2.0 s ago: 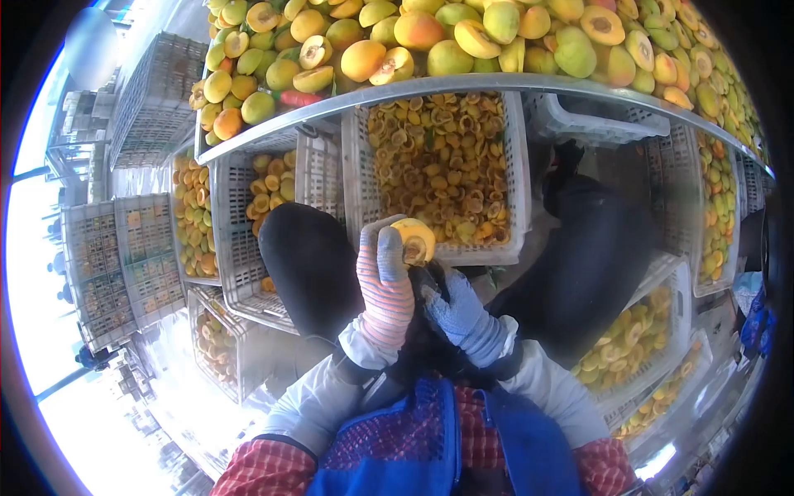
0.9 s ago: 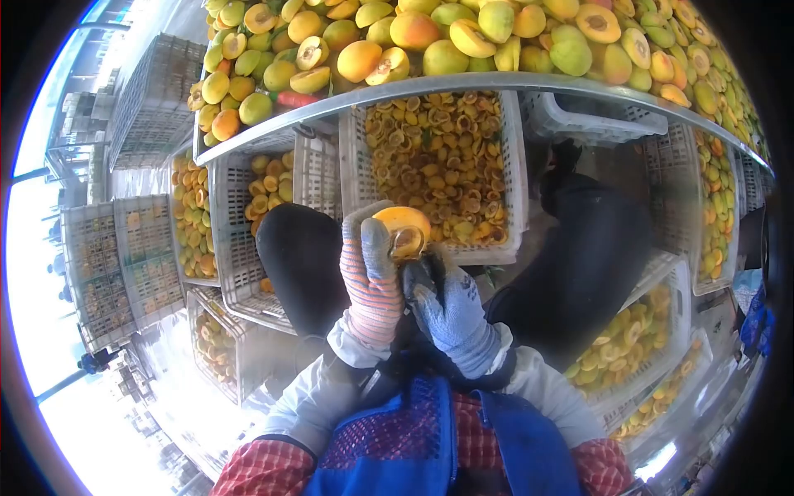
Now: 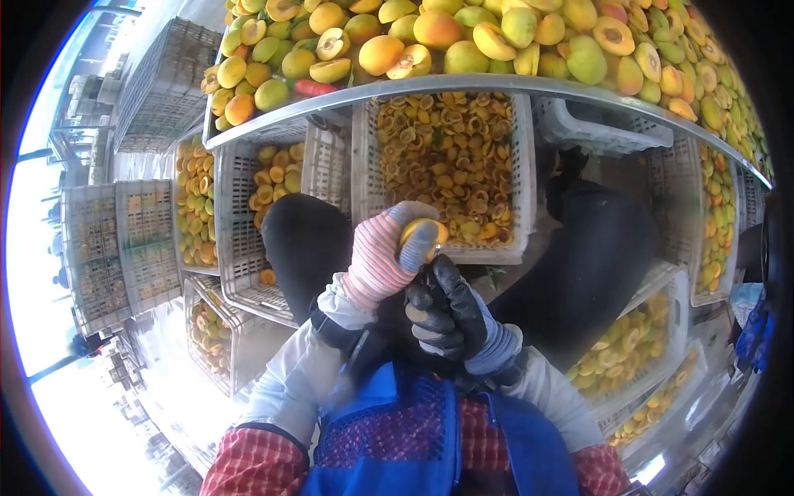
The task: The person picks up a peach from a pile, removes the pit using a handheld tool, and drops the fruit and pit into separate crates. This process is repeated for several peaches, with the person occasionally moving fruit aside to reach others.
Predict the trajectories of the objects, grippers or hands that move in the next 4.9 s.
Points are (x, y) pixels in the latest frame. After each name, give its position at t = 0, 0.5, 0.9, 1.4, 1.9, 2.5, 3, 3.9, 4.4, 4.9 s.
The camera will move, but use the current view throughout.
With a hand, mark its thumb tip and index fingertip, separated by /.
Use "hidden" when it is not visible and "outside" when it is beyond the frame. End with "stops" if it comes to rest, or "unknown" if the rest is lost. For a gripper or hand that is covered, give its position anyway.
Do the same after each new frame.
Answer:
metal pitting tool: (433, 257) (430, 257) (423, 264) (423, 266) (418, 272) (419, 250) (459, 212) (435, 228) (436, 232) (425, 252)
yellow peach half: (426, 237) (422, 241) (419, 245) (423, 248) (426, 252) (228, 232) hidden hidden hidden hidden
orange peach half: (381, 55) (381, 55) (381, 55) (381, 55) (381, 55) (381, 55) (388, 52) (423, 204) (421, 218) (415, 227)
left hand: (430, 223)/(432, 217) (433, 232)/(428, 226) (422, 231)/(425, 230) (425, 235)/(428, 235) (407, 227)/(434, 240) (228, 230)/(216, 227) (387, 62)/(381, 30) (413, 190)/(410, 175) (424, 206)/(423, 195) (399, 209)/(407, 199)
right hand: (449, 260)/(421, 299) (442, 264)/(426, 304) (438, 263)/(425, 306) (435, 268)/(422, 308) (430, 265)/(423, 309) (435, 250)/(421, 291) (470, 221)/(438, 243) (433, 251)/(437, 229) (425, 249)/(445, 225) (419, 272)/(437, 253)

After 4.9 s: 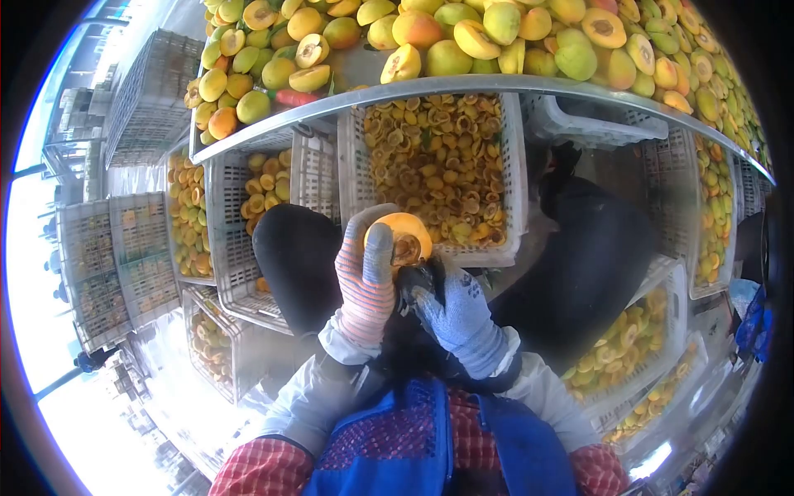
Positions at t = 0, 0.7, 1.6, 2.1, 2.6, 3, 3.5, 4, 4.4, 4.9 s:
metal pitting tool: (411, 265) (418, 266) (417, 268) (422, 265) (427, 260) (431, 258) (422, 271) (406, 272) (415, 250) (399, 279)
orange peach half: (399, 241) (408, 245) (406, 244) (415, 251) (418, 244) (427, 243) (431, 260) (398, 248) (379, 241) (372, 241)
left hand: (380, 226)/(390, 212) (411, 224)/(417, 223) (417, 231)/(415, 225) (423, 231)/(425, 232) (430, 228)/(430, 225) (436, 228)/(436, 224) (422, 245)/(440, 235) (371, 224)/(406, 230) (360, 244)/(373, 223) (358, 240)/(376, 228)
right hand: (404, 287)/(423, 265) (412, 291)/(408, 276) (417, 286)/(409, 276) (425, 284)/(414, 297) (426, 276)/(414, 300) (429, 270)/(420, 300) (419, 275)/(412, 319) (418, 277)/(402, 318) (427, 270)/(402, 297) (396, 308)/(399, 281)

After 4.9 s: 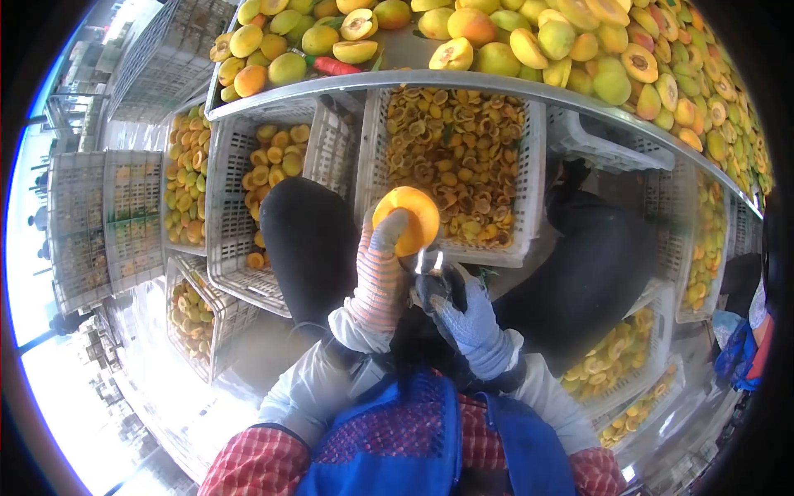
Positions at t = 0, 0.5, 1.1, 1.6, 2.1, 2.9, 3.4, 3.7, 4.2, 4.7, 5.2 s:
metal pitting tool: (429, 263) (426, 263) (428, 266) (439, 229) (467, 196) (434, 242) (432, 261) (433, 266) (437, 266) (446, 259) (462, 240)
orange peach half: (407, 221) (409, 216) (430, 211) (230, 233) hidden hidden hidden hidden hidden hidden hidden
yellow-green peach half: (355, 52) (355, 52) (355, 52) (355, 52) (381, 51) (433, 216) (431, 234) (431, 236) (435, 237) (443, 236) (371, 228)
left hand: (397, 216)/(411, 208) (398, 209)/(414, 205) (417, 201)/(424, 194) (226, 210)/(211, 200) (390, 46)/(364, 35) (420, 181)/(433, 183) (438, 209)/(444, 213) (444, 214)/(447, 221) (453, 218)/(451, 224) (457, 218)/(460, 216) (338, 202)/(361, 199)
right hand: (424, 292)/(427, 265) (424, 295)/(426, 268) (425, 285)/(417, 272) (446, 260)/(427, 260) (465, 216)/(450, 218) (438, 265)/(440, 239) (428, 284)/(429, 254) (430, 290)/(425, 267) (434, 290)/(430, 263) (460, 256)/(443, 298) (467, 245)/(458, 277)

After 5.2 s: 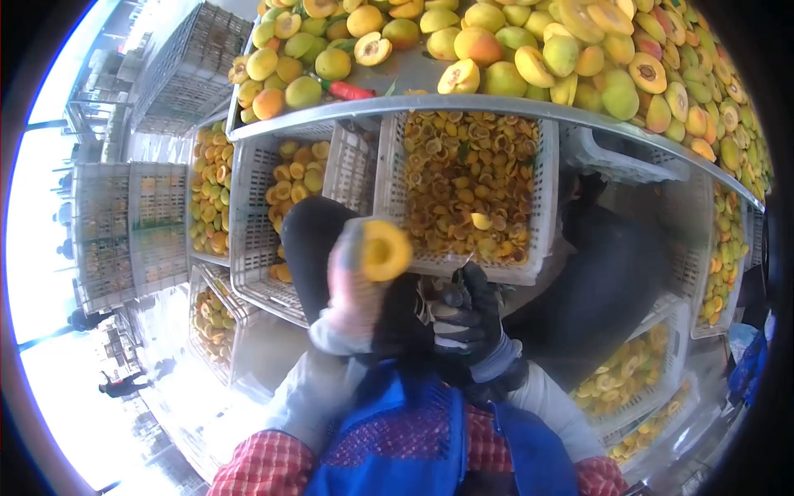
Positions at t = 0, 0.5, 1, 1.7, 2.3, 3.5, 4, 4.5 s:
metal pitting tool: (468, 263) (468, 239) (462, 222) (445, 262) (453, 267) (460, 274) (464, 282) (467, 257)
pale yellow peach half: (372, 48) (372, 48) (460, 192) (452, 244) (450, 246) (460, 258) (466, 262) (267, 203)
left hand: (349, 228)/(372, 224) (368, 51)/(351, 39) (467, 176)/(455, 160) (440, 231)/(448, 223) (436, 236)/(444, 226) (470, 234)/(477, 240) (460, 238)/(477, 247) (274, 200)/(255, 189)
right hand: (473, 267)/(462, 298) (473, 244)/(452, 272) (475, 251)/(462, 241) (446, 292)/(445, 273) (452, 291)/(447, 274) (469, 294)/(447, 313) (476, 276)/(476, 319) (477, 260)/(463, 293)

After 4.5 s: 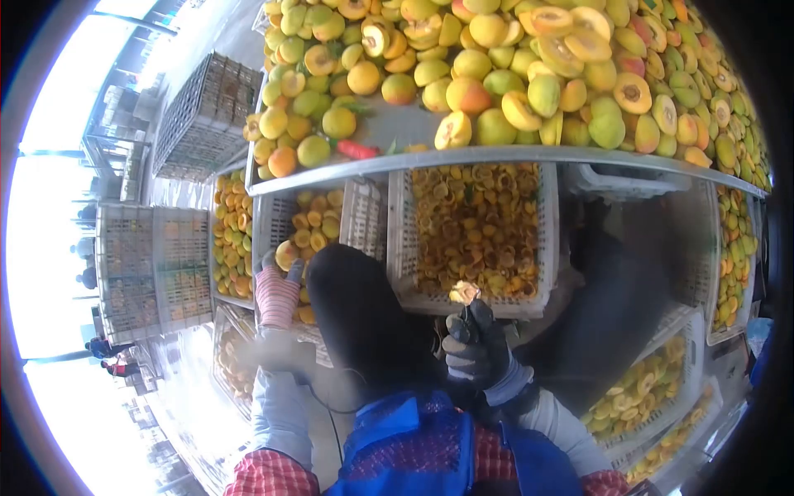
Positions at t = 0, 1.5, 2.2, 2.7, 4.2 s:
metal pitting tool: (466, 301) (446, 300) (446, 316) (449, 313) (473, 302)
greenish-yellow peach half: (339, 122) (445, 283) (451, 295) (452, 296) (288, 280)
left hand: (293, 254)/(276, 243) (436, 285)/(430, 256) (443, 275)/(454, 274) (452, 278)/(458, 281) (276, 270)/(276, 262)
right hand: (477, 302)/(463, 334) (449, 328)/(441, 309) (447, 334)/(440, 322) (456, 334)/(441, 332) (479, 305)/(465, 336)

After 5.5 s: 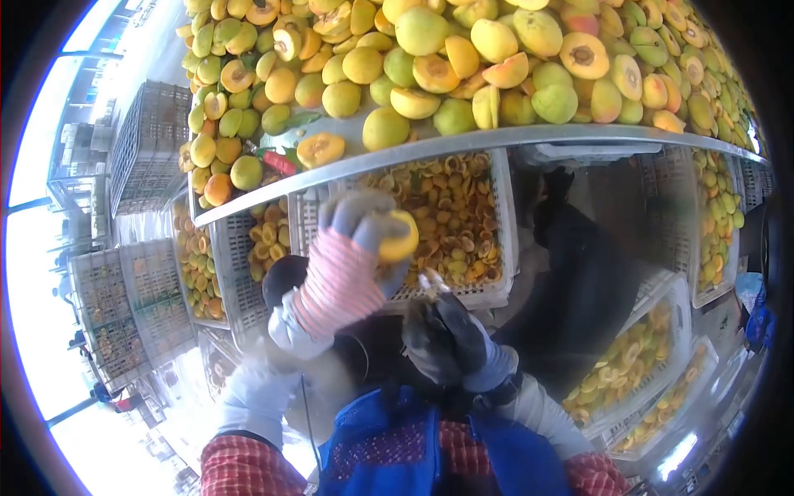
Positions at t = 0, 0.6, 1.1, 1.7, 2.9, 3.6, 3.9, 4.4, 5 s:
metal pitting tool: (433, 285) (406, 286) (392, 328) (399, 349) (406, 295) (436, 265) (442, 257) (412, 288) (401, 317)
blushed yellow peach half: (395, 236) (370, 317) (379, 322) (392, 326) hidden hidden hidden hidden hidden
golden peach half: (320, 149) (320, 149) (320, 149) (320, 149) (320, 149) (356, 111) (358, 97) (382, 278) (394, 304)
left hand: (389, 247)/(393, 219) (346, 310)/(365, 284) (359, 317)/(373, 296) (384, 313)/(400, 300) (298, 166)/(277, 161) (368, 136)/(330, 97) (390, 117)/(352, 80) (373, 297)/(378, 246) (368, 302)/(378, 277)
right hand: (445, 298)/(421, 330) (397, 322)/(398, 305) (390, 358)/(396, 330) (410, 343)/(406, 380) (415, 301)/(400, 332) (431, 283)/(414, 292) (439, 272)/(420, 285) (418, 319)/(414, 299) (399, 347)/(414, 306)

